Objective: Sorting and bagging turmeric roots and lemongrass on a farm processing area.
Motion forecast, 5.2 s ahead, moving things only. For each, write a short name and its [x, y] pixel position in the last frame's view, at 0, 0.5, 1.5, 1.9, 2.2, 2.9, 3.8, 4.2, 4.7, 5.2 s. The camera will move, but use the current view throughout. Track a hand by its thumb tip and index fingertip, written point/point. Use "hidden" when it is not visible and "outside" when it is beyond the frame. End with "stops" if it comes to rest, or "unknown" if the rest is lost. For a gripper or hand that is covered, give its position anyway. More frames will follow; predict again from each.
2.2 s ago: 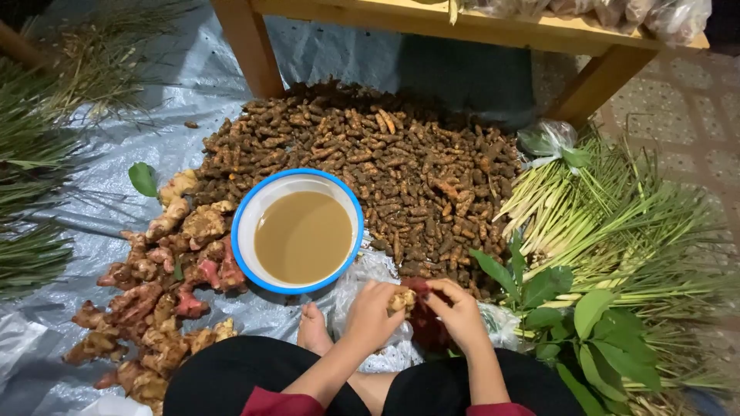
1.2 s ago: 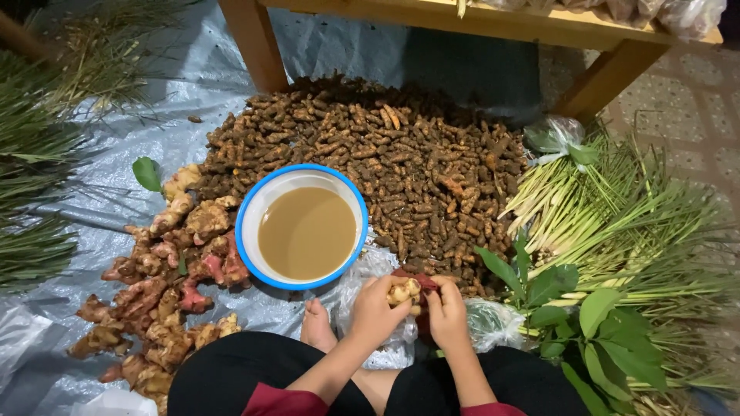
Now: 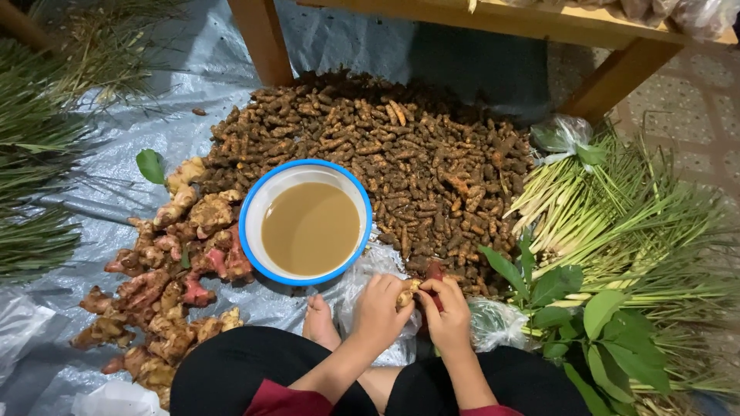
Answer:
pale knobby ginger piece: [407, 294] [406, 292] [408, 288] [412, 286] [406, 291] [418, 291] [416, 287] [419, 295] [406, 270] [407, 271]
dark red cloth: [431, 289] [432, 290] [438, 305] [441, 310] [432, 303] [442, 311] [441, 318] [445, 315] [432, 305] [427, 307]
left hand: [409, 302]/[408, 286] [409, 301]/[407, 284] [409, 298]/[403, 279] [408, 298]/[401, 275] [411, 303]/[405, 283] [413, 290]/[400, 270] [379, 270]/[401, 272] [400, 284]/[408, 286] [394, 281]/[394, 266] [399, 288]/[398, 269]
right hand: [420, 296]/[424, 286] [420, 295]/[423, 284] [448, 285]/[447, 281] [457, 290]/[450, 272] [424, 296]/[430, 286] [452, 289]/[448, 275] [442, 290]/[440, 298] [456, 277]/[448, 273] [449, 304]/[444, 258] [426, 292]/[426, 280]

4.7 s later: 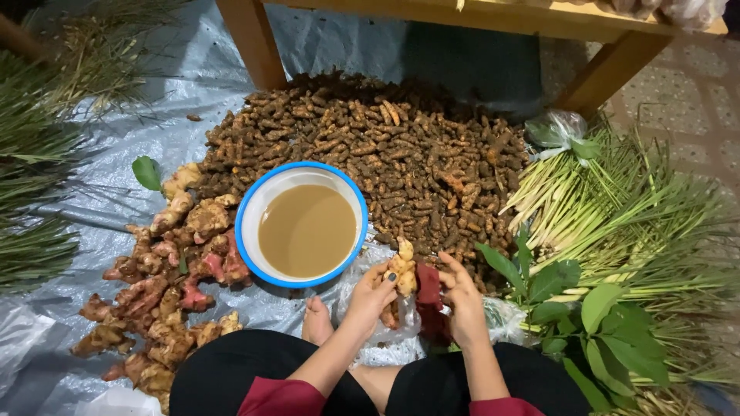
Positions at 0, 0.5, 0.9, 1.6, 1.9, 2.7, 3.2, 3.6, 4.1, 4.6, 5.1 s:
pale knobby ginger piece: [404, 268] [405, 269] [413, 272] [403, 266] [404, 268] [413, 274] [410, 272] [415, 275] stops
left hand: [392, 280]/[392, 264] [397, 286]/[396, 267] [404, 287]/[404, 270] [392, 280]/[391, 269] [394, 280]/[394, 271] [398, 285]/[400, 272] [396, 284]/[398, 269] [400, 288]/[401, 276] stops
right hand: [447, 301]/[441, 255] [424, 290]/[424, 278] [431, 293]/[429, 293] [429, 291]/[425, 286] [426, 295]/[426, 292] [432, 291]/[435, 290] [434, 284]/[429, 273] [429, 290]/[428, 283] [433, 291]/[434, 287] [425, 286]/[428, 278] [434, 290]/[433, 286]

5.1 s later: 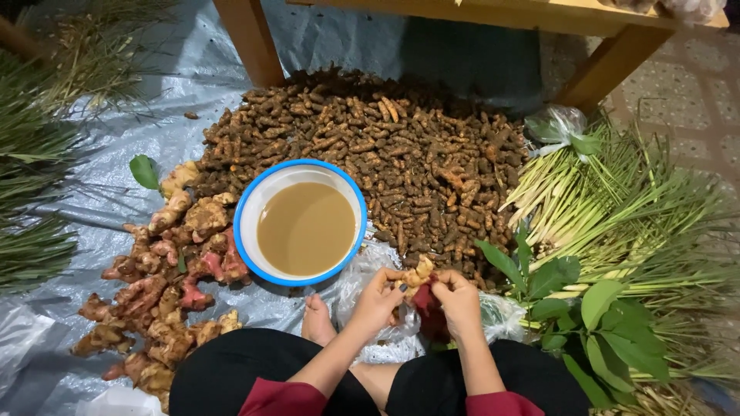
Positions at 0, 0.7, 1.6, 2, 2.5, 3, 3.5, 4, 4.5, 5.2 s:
pale knobby ginger piece: [416, 275] [409, 273] [403, 270] [405, 271] [404, 268] [400, 274] [388, 283] [393, 286] [403, 272] [411, 280]
left hand: [402, 286]/[400, 279] [398, 277]/[398, 270] [389, 272]/[393, 263] [393, 274]/[395, 259] [390, 274]/[392, 261] [394, 275]/[395, 259] [380, 264]/[391, 260] [372, 266]/[390, 260] [411, 302]/[400, 268] [412, 304]/[409, 272]
right hand: [435, 289]/[434, 285] [425, 285]/[425, 277] [428, 288]/[424, 283] [427, 291]/[426, 287] [423, 288]/[423, 284] [428, 290]/[425, 285] [421, 291]/[417, 285] [420, 288]/[419, 278] [433, 281]/[430, 276] [431, 279]/[428, 276]

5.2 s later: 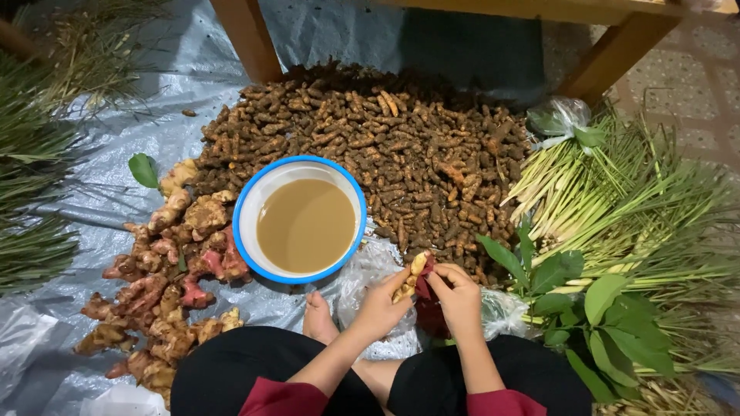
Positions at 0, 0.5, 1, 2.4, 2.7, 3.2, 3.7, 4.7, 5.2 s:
left hand: [412, 301]/[410, 268] [412, 304]/[414, 274] [408, 300]/[408, 271] [407, 295]/[408, 274] [404, 294]/[406, 272] [396, 282]/[398, 260] [401, 285]/[400, 257] [407, 295]/[407, 272] [403, 279]/[401, 260]
right hand: [431, 275]/[428, 272] [434, 278]/[430, 277] [427, 281]/[424, 279] [418, 289]/[419, 282] [427, 284]/[422, 274] [452, 270]/[446, 260] [462, 270]/[460, 259] [432, 278]/[433, 267] [454, 278]/[443, 266]

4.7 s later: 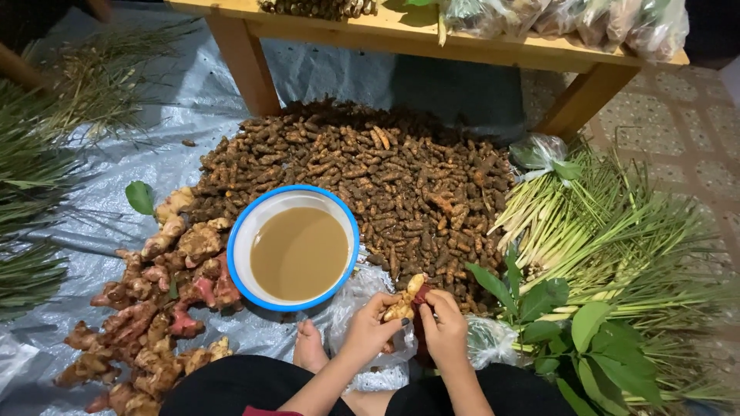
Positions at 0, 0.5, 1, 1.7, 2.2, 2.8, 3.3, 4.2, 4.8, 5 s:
pale knobby ginger piece: [405, 300] [401, 294] [370, 278] [387, 336] [396, 324] [387, 329] stops
dark red cloth: [424, 319] [432, 329] [436, 334] [446, 328] stops
open clear plastic bag: [370, 324] [370, 324] [370, 324] [392, 353] [396, 354] [392, 352] [383, 354] [387, 358] [373, 349] [373, 349]
sprig of broad green leaves: [590, 333] [590, 333] [590, 333] [590, 333] [590, 333] [590, 333] [590, 333] [605, 324] [608, 326] [611, 326]
left hand: [399, 325]/[399, 302] [395, 309]/[392, 290] [366, 294]/[355, 280] [379, 332]/[382, 319] [386, 323]/[385, 306] [355, 322]/[352, 302] [359, 326]/[357, 312] [375, 315]/[368, 286] [370, 310]/[373, 295] [371, 308]/[373, 296]
right hand: [423, 308]/[424, 297] [444, 307]/[433, 295] [464, 312]/[461, 295] [435, 334]/[432, 331] [439, 339]/[437, 333] [446, 337]/[445, 337] [425, 335]/[427, 335] [607, 351]/[602, 335] [598, 354]/[603, 355] [651, 354]/[648, 350]

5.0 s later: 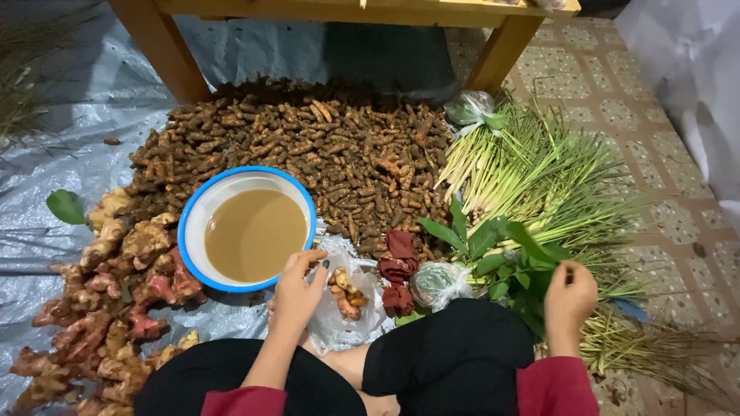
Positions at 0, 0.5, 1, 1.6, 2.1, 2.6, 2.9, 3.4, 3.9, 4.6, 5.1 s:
open clear plastic bag: [346, 302] [346, 302] [346, 302] [346, 302] [346, 302] [341, 309] [327, 316] [335, 311] stops
sprig of broad green leaves: [534, 251] [519, 215] [372, 267] [362, 308] [360, 296] [384, 305] [342, 308] [335, 303] [331, 289] [331, 288] hidden
left hand: [325, 268]/[326, 256] [323, 272]/[325, 252] [373, 327]/[376, 291] [362, 316]/[363, 298] [365, 321]/[346, 274] [333, 293]/[315, 277] [317, 300]/[311, 293] [323, 307]/[321, 287] [324, 303]/[314, 281] [321, 300]/[315, 279] [325, 302]/[321, 290]
right hand: [565, 266]/[563, 264] [555, 244]/[558, 237] [401, 320]/[397, 303] [390, 308]/[397, 275] [373, 302]/[368, 295] [391, 297]/[384, 277] [363, 316]/[350, 293] [330, 290]/[333, 281] [337, 288]/[342, 277] [330, 293]/[338, 275] [338, 286]/[339, 282]

